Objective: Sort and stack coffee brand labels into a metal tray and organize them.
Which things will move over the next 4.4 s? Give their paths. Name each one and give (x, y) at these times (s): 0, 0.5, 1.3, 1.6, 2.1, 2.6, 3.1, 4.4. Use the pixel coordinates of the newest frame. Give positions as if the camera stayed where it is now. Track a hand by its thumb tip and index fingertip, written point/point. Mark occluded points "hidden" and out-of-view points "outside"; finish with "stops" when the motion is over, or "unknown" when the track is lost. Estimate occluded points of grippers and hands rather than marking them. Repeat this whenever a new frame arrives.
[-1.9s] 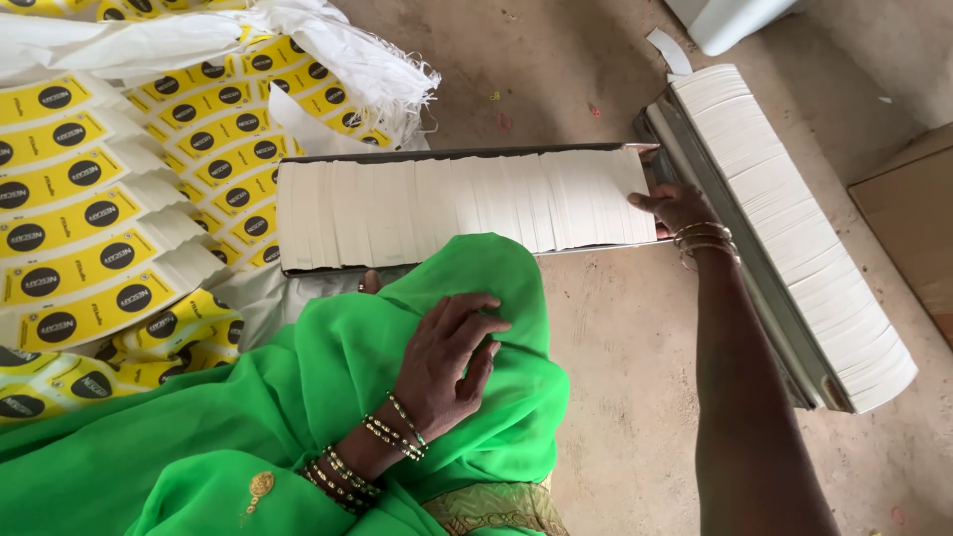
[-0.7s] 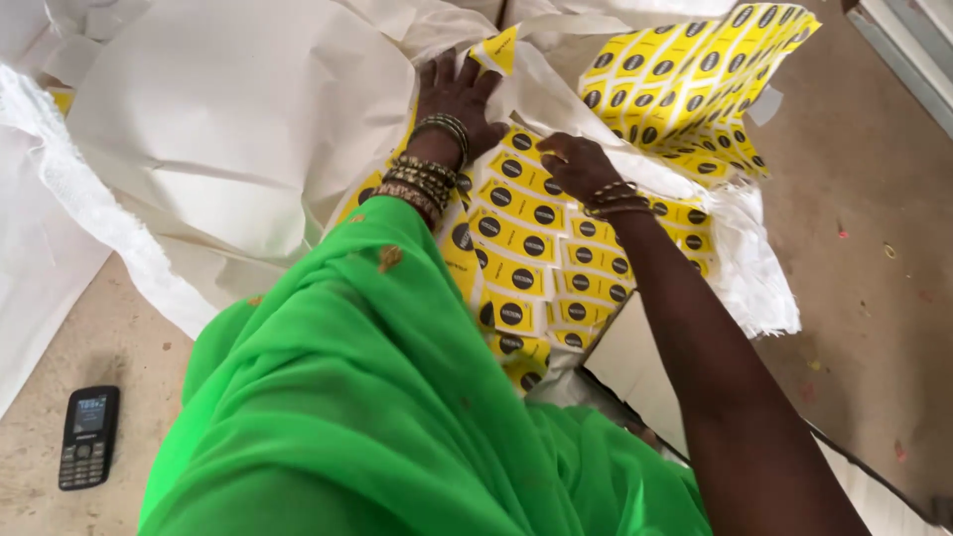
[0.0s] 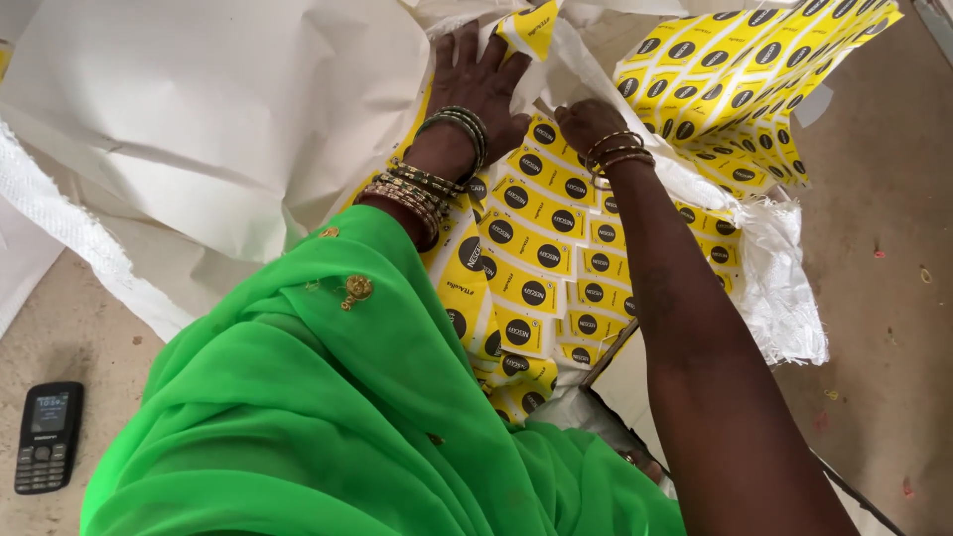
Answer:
large yellow printed label sheet with white back: (380, 149) (375, 142) (377, 139) (373, 139) (365, 135) stops
left hand: (523, 122)/(525, 47) (526, 122)/(526, 44) (526, 115)/(528, 36) (517, 112)/(521, 37) (508, 109)/(515, 37) (499, 101)/(503, 44) (505, 106)/(510, 32) (489, 106)/(487, 59)
right hand: (557, 108)/(572, 128) (555, 92)/(570, 117) (551, 91)/(564, 113) (549, 92)/(556, 105) (538, 95)/(550, 107) (541, 82)/(553, 109) (560, 76)/(566, 116) (526, 180)/(553, 146)

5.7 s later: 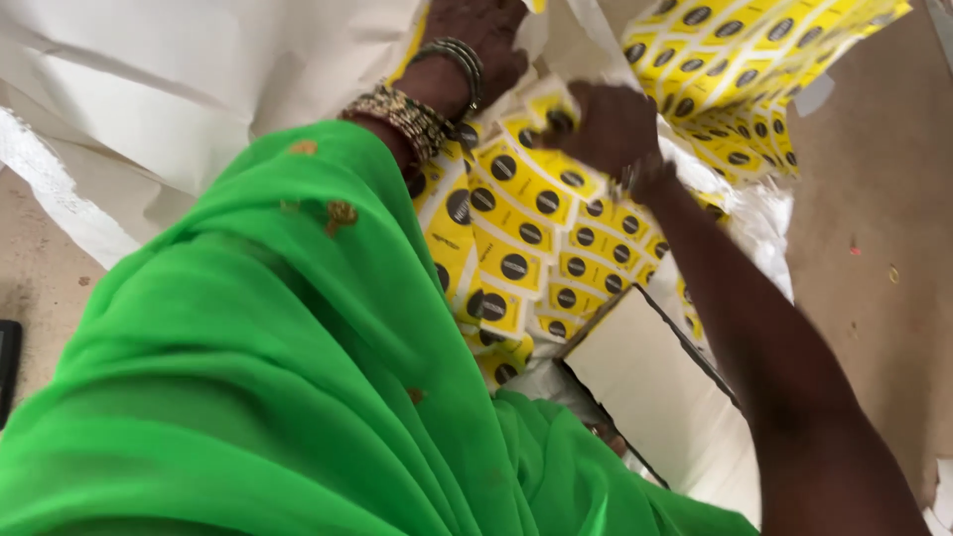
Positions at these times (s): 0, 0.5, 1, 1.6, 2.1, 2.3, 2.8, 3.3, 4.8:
thick stack of yellow Nescafe labels: (548, 141) (562, 142) (526, 145) (561, 130) (540, 135) (613, 130) (933, 382) outside outside
large yellow printed label sheet with white back: (380, 74) (402, 180) stops
left hand: (520, 56)/(522, 16) (570, 239)/(541, 184) (566, 233)/(550, 178) (570, 228)/(541, 177) (563, 239)/(554, 182) (566, 240)/(555, 198) (577, 250)/(552, 212) outside outside
right hand: (538, 143)/(575, 110) (546, 153)/(568, 103) (517, 170)/(544, 141) (550, 143)/(570, 111) (550, 163)/(567, 132) (631, 127)/(660, 106) outside outside outside

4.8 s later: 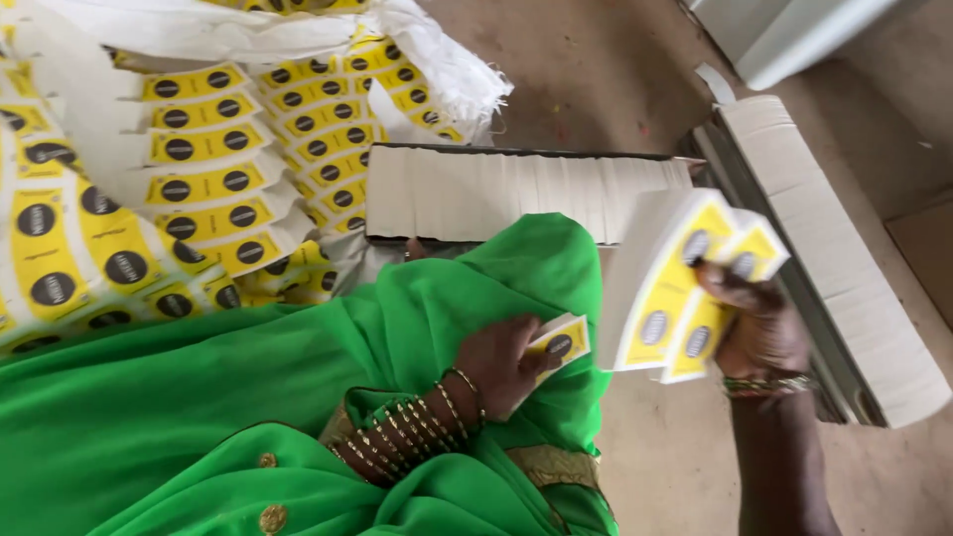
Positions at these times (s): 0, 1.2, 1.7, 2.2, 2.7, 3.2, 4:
thick stack of yellow Nescafe labels: (688, 283) (586, 225) (568, 234) (545, 238) (646, 246) (501, 242) (538, 176)
small stack of yellow Nescafe labels: (554, 347) hidden hidden (538, 384) stops
left hand: (563, 361)/(539, 345) (498, 247)/(484, 209) unknown
right hand: (720, 278)/(729, 237) (672, 228)/(666, 185) (580, 254)/(574, 210) (539, 275)/(556, 232) (652, 192)/(611, 173) (555, 178)/(509, 152) (574, 135)/(555, 118)

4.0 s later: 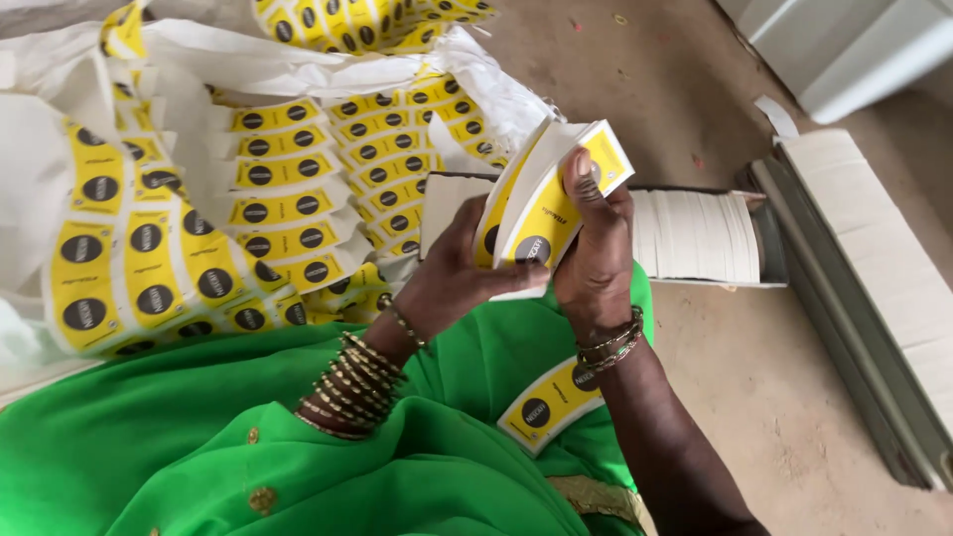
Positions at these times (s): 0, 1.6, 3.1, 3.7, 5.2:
thick stack of yellow Nescafe labels: (548, 205) hidden (730, 378) (696, 379) (602, 308)

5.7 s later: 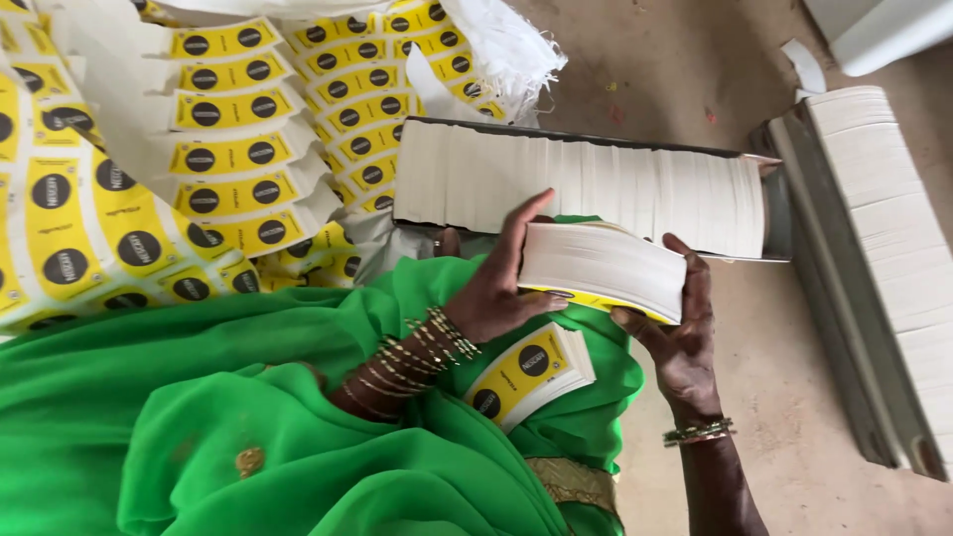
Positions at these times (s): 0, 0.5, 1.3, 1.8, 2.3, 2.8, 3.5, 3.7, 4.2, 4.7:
thick stack of yellow Nescafe labels: (602, 272) (604, 264) (623, 284) (846, 195) (781, 191) (792, 203) (866, 204) (871, 229) (683, 314) (539, 405)
small stack of yellow Nescafe labels: (524, 378) (524, 378) (524, 378) (524, 378) (524, 378) (524, 378) (524, 378) (524, 378) (524, 365) (496, 344)
left hand: (566, 304)/(550, 195) (569, 302)/(558, 208) (611, 319)/(625, 242) (553, 265)/(546, 197) (527, 266)/(525, 219) (510, 258)/(505, 220) (506, 252)/(504, 224) (511, 267)/(506, 256) (519, 417)/(494, 352) (469, 371)/(478, 363)
right hand: (612, 316)/(676, 238) (615, 307)/(669, 220) (621, 337)/(654, 240) (817, 203)/(886, 187) (755, 200)/(818, 181) (801, 198)/(808, 209) (879, 212)/(885, 218) (897, 244)/(907, 260) (731, 321)/(707, 291) (557, 388)/(530, 357)

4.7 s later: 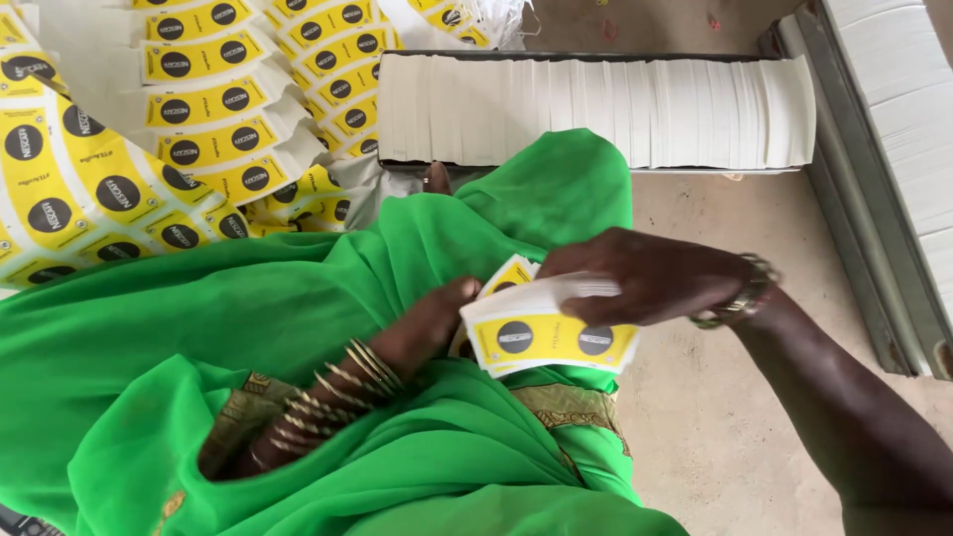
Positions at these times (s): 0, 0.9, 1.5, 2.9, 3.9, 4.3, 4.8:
long metal tray filled with labels: (596, 112) (596, 112) (596, 112) (596, 112) (596, 112) (609, 137) (608, 130)
thick stack of yellow Nescafe labels: (548, 328) (578, 336) (735, 292) (763, 284) (725, 323) stops
left hand: (478, 304)/(488, 300) (563, 346)/(591, 271) (719, 286)/(735, 262) (701, 274)/(711, 246) (567, 74)/(567, 64) (434, 122)/(411, 141) (452, 121)/(422, 129)
right hand: (565, 307)/(538, 282) (584, 363)/(588, 301) (729, 292)/(755, 266) (766, 280)/(819, 245) (863, 161)/(857, 163) (828, 117)/(823, 139) (799, 100)/(802, 133)

